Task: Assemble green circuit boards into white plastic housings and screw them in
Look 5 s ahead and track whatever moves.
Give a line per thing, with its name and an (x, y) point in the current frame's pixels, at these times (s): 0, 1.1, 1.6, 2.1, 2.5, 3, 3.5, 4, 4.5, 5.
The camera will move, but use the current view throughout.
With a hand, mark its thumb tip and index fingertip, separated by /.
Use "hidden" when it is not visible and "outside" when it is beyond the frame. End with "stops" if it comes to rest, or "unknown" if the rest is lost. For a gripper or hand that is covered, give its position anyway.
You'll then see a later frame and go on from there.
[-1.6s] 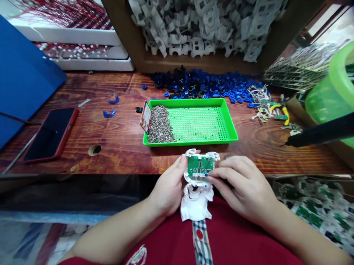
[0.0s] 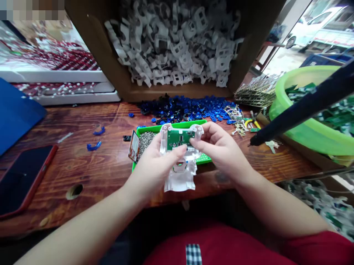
white plastic housing: (180, 158) (172, 138) (175, 138) (175, 139) (175, 141) (181, 139) (182, 144) stops
large green circuit board: (180, 139) (169, 127) (172, 126) (172, 126) (174, 129) (180, 129) (175, 132) stops
round blue plastic button: hidden (181, 137) (177, 144) (176, 143) (176, 145) (180, 143) (182, 146) stops
small green circuit board with wire: hidden hidden hidden hidden hidden (237, 129) (218, 118) (188, 129) (184, 132) (183, 133)
left hand: (187, 148)/(182, 133) (171, 128)/(172, 123) (184, 148)/(179, 125) (184, 139)/(175, 127) (185, 143)/(182, 134) (188, 141)/(188, 135) (185, 154)/(169, 140) (183, 155)/(197, 143) (178, 151)/(192, 136) (175, 142)/(181, 126)
right hand: (191, 143)/(194, 138) (187, 134)/(185, 131) (186, 148)/(178, 143) (205, 123)/(202, 116) (241, 117)/(237, 117) (238, 133)/(238, 131) (212, 121)/(214, 121) (184, 132)/(185, 126) (189, 131)/(184, 125) (192, 139)/(187, 130)

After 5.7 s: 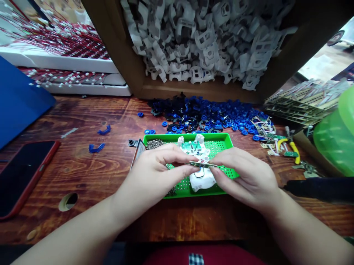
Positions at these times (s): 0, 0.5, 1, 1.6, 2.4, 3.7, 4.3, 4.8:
small green circuit board with wire: (203, 165) (201, 162) (213, 143) (219, 145) (207, 156) (204, 158) (204, 158) (202, 161)
black plastic bracket: hidden hidden hidden (210, 159) (202, 160) (200, 158) (199, 159) (199, 162)
left hand: (198, 166)/(201, 163) (203, 170)/(195, 162) (157, 112)/(153, 109) (216, 167)/(201, 157) (210, 164)/(202, 160) (207, 164)/(204, 158) (206, 164)/(202, 158) (209, 167)/(206, 164)
right hand: (214, 173)/(209, 166) (219, 171)/(210, 161) (222, 157)/(221, 146) (226, 159)/(229, 146) (216, 169)/(212, 157) (213, 169)/(205, 155) (214, 170)/(205, 156) (212, 172)/(204, 161)

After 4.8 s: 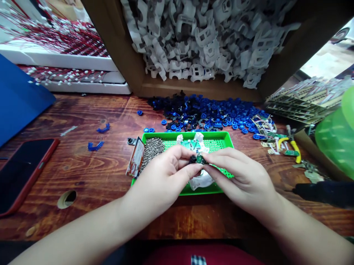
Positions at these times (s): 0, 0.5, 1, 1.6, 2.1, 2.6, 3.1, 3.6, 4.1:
white plastic housing: (196, 163) (196, 163) (196, 163) (195, 161) (198, 151) (205, 158) (200, 148) (196, 147) (197, 145)
large green circuit board: (190, 144) (190, 144) (190, 144) (190, 147) (200, 132) (204, 138) (199, 129) (195, 127) (196, 126)
round blue plastic button: hidden hidden hidden (195, 167) (195, 157) (203, 166) hidden hidden hidden
small green circuit board with wire: (200, 159) (199, 158) (197, 150) (213, 138) (222, 138) (229, 132) (206, 161) (199, 162) (201, 156)
black plastic bracket: (196, 160) (197, 159) (198, 160) (214, 140) (225, 143) (227, 143) (207, 172) (204, 170) (198, 162)
left hand: (206, 166)/(204, 162) (203, 166)/(202, 162) (199, 153)/(193, 149) (204, 175)/(188, 169) (211, 181)/(199, 153) (223, 195)/(211, 158) (218, 183)/(206, 144) (210, 166)/(202, 132) (211, 168)/(208, 136)
right hand: (210, 170)/(202, 159) (208, 171)/(202, 159) (203, 172)/(206, 149) (218, 142)/(217, 136) (230, 145)/(220, 139) (224, 156)/(240, 132) (216, 182)/(214, 158) (214, 180)/(210, 160) (215, 175)/(211, 154)

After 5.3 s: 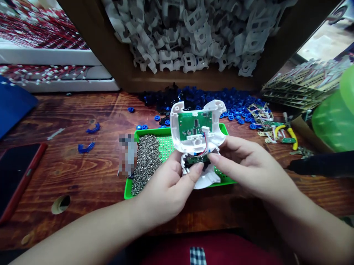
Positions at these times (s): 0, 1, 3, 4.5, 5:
white plastic housing: (197, 146) (200, 145) (178, 146) (181, 147) (181, 148)
large green circuit board: (195, 124) (197, 122) (170, 133) (174, 132) (174, 133)
small green circuit board with wire: (197, 159) (197, 156) (181, 152) (183, 154) (182, 155)
black plastic bracket: (197, 166) (200, 164) (187, 154) (188, 157) (187, 158)
black electric screwdriver: (324, 163) (324, 163) (324, 127) hidden hidden
left hand: (208, 165)/(206, 137) (206, 165)/(209, 141) (198, 158)/(199, 148) (198, 166)/(203, 152) (199, 167)/(204, 152)

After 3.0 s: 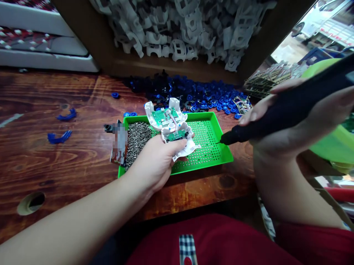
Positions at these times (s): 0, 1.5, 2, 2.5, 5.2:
white plastic housing: (173, 130) (176, 131) (176, 132) (175, 131) (179, 136)
large green circuit board: (165, 117) (169, 117) (169, 117) (169, 118) (173, 120)
small green circuit board with wire: (176, 135) (178, 138) (178, 139) (178, 139) (181, 142)
black plastic bracket: (182, 138) (183, 141) (183, 141) (183, 141) (186, 144)
black electric screwdriver: (296, 105) hidden hidden (288, 96) (265, 103)
left hand: (194, 140)/(194, 132) (193, 148)/(198, 135) (194, 148)/(198, 135) (198, 143)/(196, 140) (194, 149)/(195, 130)

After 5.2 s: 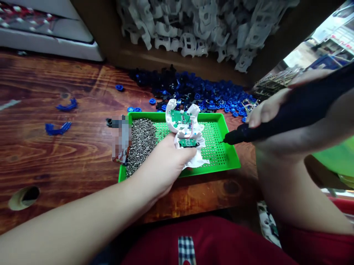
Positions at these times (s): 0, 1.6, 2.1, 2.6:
large green circuit board: (181, 119) (189, 121) (191, 123) (185, 121)
black plastic bracket: (194, 146) (197, 150) (199, 152) (194, 148)
black electric screwdriver: (299, 108) hidden (317, 72) (327, 70)
left hand: (203, 152)/(204, 131) (211, 156)/(208, 134) (210, 156)/(206, 134) (207, 153)/(205, 134)

